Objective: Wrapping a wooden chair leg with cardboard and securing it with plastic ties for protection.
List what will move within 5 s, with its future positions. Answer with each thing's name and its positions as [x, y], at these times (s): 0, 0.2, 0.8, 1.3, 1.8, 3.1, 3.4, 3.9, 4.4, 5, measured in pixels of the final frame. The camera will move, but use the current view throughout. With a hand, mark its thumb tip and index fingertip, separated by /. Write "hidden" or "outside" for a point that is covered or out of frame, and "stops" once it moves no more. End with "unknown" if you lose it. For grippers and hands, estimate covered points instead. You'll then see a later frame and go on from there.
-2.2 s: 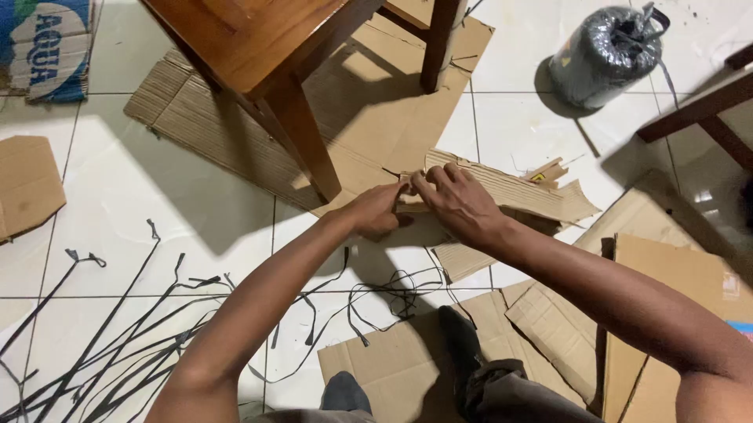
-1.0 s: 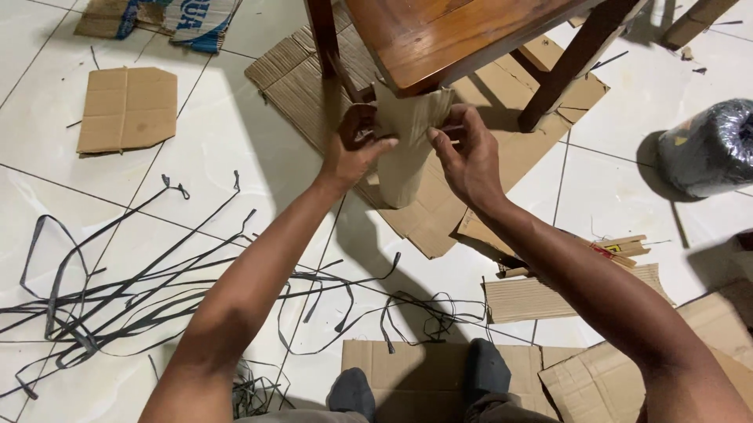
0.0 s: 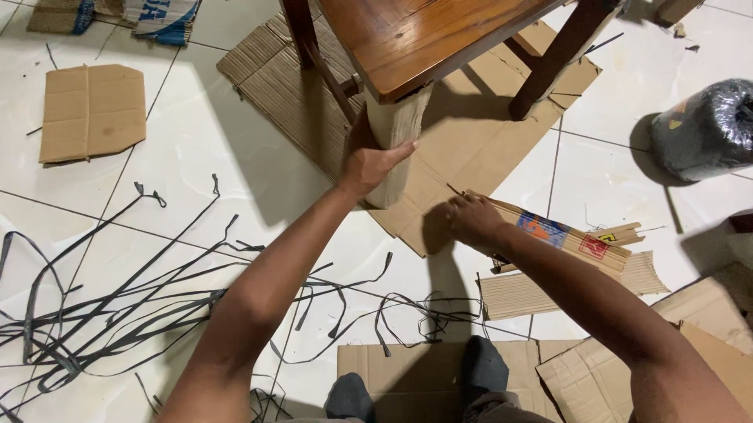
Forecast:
left hand: [425, 142]/[393, 106] [433, 140]/[399, 103] [401, 160]/[415, 135] [422, 135]/[366, 74] [431, 124]/[397, 88] [402, 158]/[367, 107] [347, 186]/[340, 175] [308, 256]/[309, 254] [315, 264]/[315, 258] [326, 215]/[322, 204]
right hand: [451, 224]/[444, 208] [477, 232]/[459, 219] [391, 171]/[412, 111] [394, 166]/[410, 135] [393, 159]/[411, 153] [405, 178]/[426, 155] [406, 236]/[411, 221] [375, 264]/[375, 257] [383, 258]/[384, 254] [359, 249]/[361, 245]

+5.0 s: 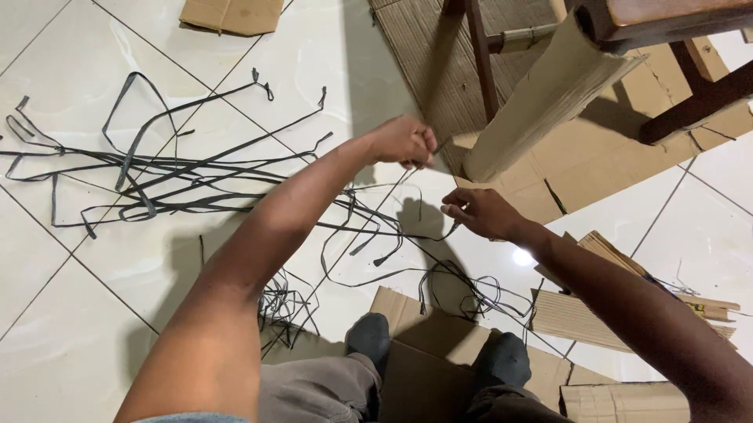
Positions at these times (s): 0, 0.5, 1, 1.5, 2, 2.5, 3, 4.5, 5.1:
black plastic tie: hidden hidden hidden hidden hidden hidden hidden [337, 192] [301, 129]
black plastic tie: hidden [356, 184] [355, 189] [449, 150] [429, 151] [380, 124] [335, 135] stops
left hand: [430, 162]/[430, 151] [354, 204]/[345, 197] [351, 215]/[347, 217] [449, 147]/[449, 145] [407, 112]/[411, 116] [371, 103]/[369, 104] [286, 241]/[284, 233] [343, 187]/[334, 180] [311, 128]/[304, 131]
right hand: [449, 207]/[448, 205] [453, 226]/[453, 221] [460, 228]/[459, 224] [451, 197]/[443, 173] [447, 197]/[449, 212] [459, 253]/[465, 259] [424, 238]/[418, 221] [363, 207]/[349, 189] [374, 270]/[375, 282]

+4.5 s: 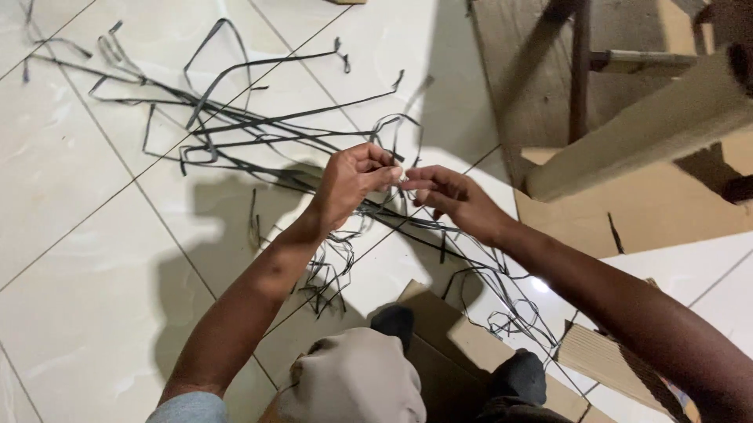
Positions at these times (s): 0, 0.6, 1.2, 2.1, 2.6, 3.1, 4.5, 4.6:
corrugated cardboard wrap: [641, 132] [641, 132] [641, 132] [635, 115] [628, 122] [634, 125] [643, 127] [653, 127]
black plastic tie: [398, 176] [378, 108] [599, 154] [681, 147] [643, 139] [623, 129] [622, 116] [629, 115]
left hand: [405, 172]/[396, 164] [388, 108]/[379, 110] [589, 165]/[584, 149] [664, 130]/[620, 118] [581, 155]/[610, 125] [626, 159]/[627, 153] [627, 90]/[625, 108] [631, 98]/[625, 113]
right hand: [420, 197]/[409, 177] [410, 262]/[407, 274] [604, 169]/[569, 150] [700, 166]/[684, 159] [676, 125]/[694, 103] [628, 114]/[666, 124] [627, 122]/[659, 130] [635, 119]/[663, 130]

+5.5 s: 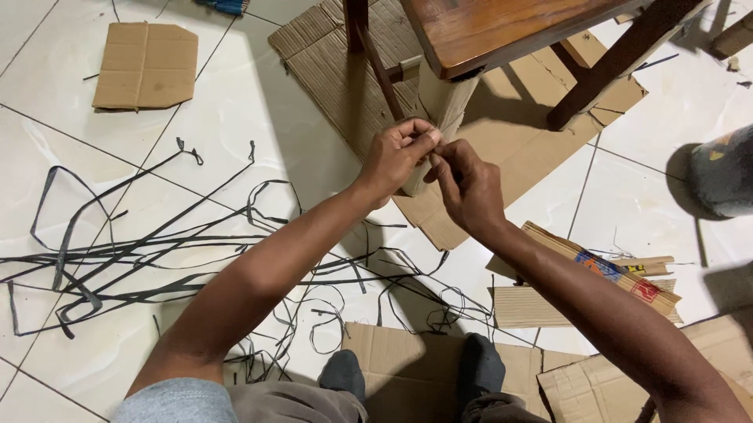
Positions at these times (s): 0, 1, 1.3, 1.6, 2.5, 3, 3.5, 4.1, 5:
black plastic tie: [437, 146] [434, 133] [432, 133] [439, 130] [440, 135] [436, 130] [430, 126] [434, 122] [432, 133]
left hand: [430, 134]/[435, 135] [428, 148]/[434, 137] [423, 140]/[425, 134] [432, 138]/[431, 137] [437, 129]/[437, 132] [428, 136]/[434, 139] [419, 128]/[425, 123] [426, 130]/[426, 125] [436, 144]/[430, 128]
right hand: [433, 155]/[432, 153] [435, 125]/[435, 132] [441, 126]/[440, 136] [447, 135]/[447, 144] [437, 151]/[446, 141] [444, 145]/[443, 131] [443, 134]/[444, 136] [438, 128]/[448, 122] [436, 132]/[437, 136]

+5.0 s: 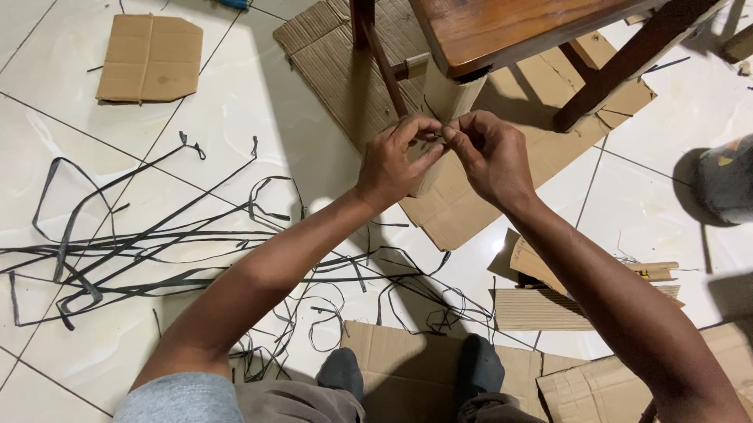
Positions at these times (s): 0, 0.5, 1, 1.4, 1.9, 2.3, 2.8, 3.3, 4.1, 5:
black plastic tie: [442, 134] [443, 122] [447, 121] [441, 125] [443, 125] [440, 120] [437, 122] [440, 120] [437, 120] [438, 126]
left hand: [446, 145]/[440, 128] [418, 120]/[416, 126] [423, 116]/[401, 131] [427, 124]/[429, 124] [419, 122]/[416, 121] [428, 129]/[429, 129] [429, 125]/[432, 121] [431, 125]/[428, 116] [432, 128]/[437, 122] [433, 132]/[436, 125]
right hand: [446, 133]/[447, 137] [454, 132]/[461, 129] [463, 128]/[470, 126] [450, 140]/[453, 141] [458, 127]/[462, 133] [447, 123]/[446, 124] [438, 127]/[441, 123] [446, 125]/[447, 124] [451, 127]/[445, 128] [446, 134]/[443, 130]

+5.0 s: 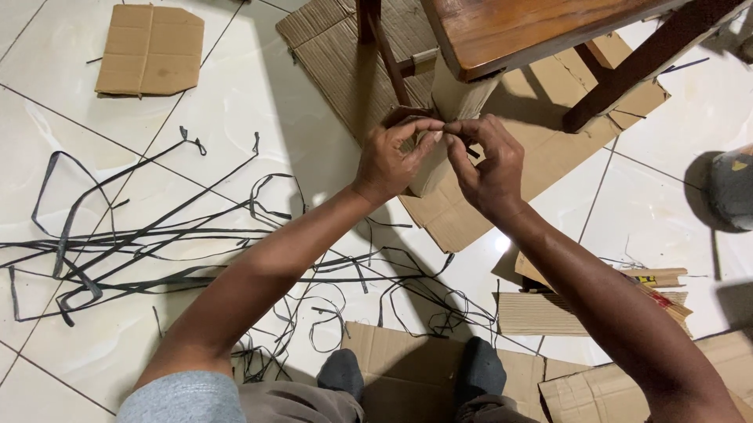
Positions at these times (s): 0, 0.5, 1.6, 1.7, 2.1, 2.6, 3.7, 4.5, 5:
left hand: [439, 132]/[443, 124] [437, 129]/[442, 125] [437, 121]/[431, 122] [434, 121]/[428, 115] [433, 142]/[424, 106] [439, 144]/[424, 110] [310, 250]/[313, 244] [290, 293]/[292, 290] [319, 271]/[318, 265]
right hand: [452, 133]/[449, 130] [449, 135]/[448, 131] [439, 167]/[443, 168] [434, 178]/[439, 179] [441, 161]/[467, 136] [435, 151]/[462, 141] [401, 273]/[399, 263] [392, 281]/[390, 272] [381, 277]/[378, 271]

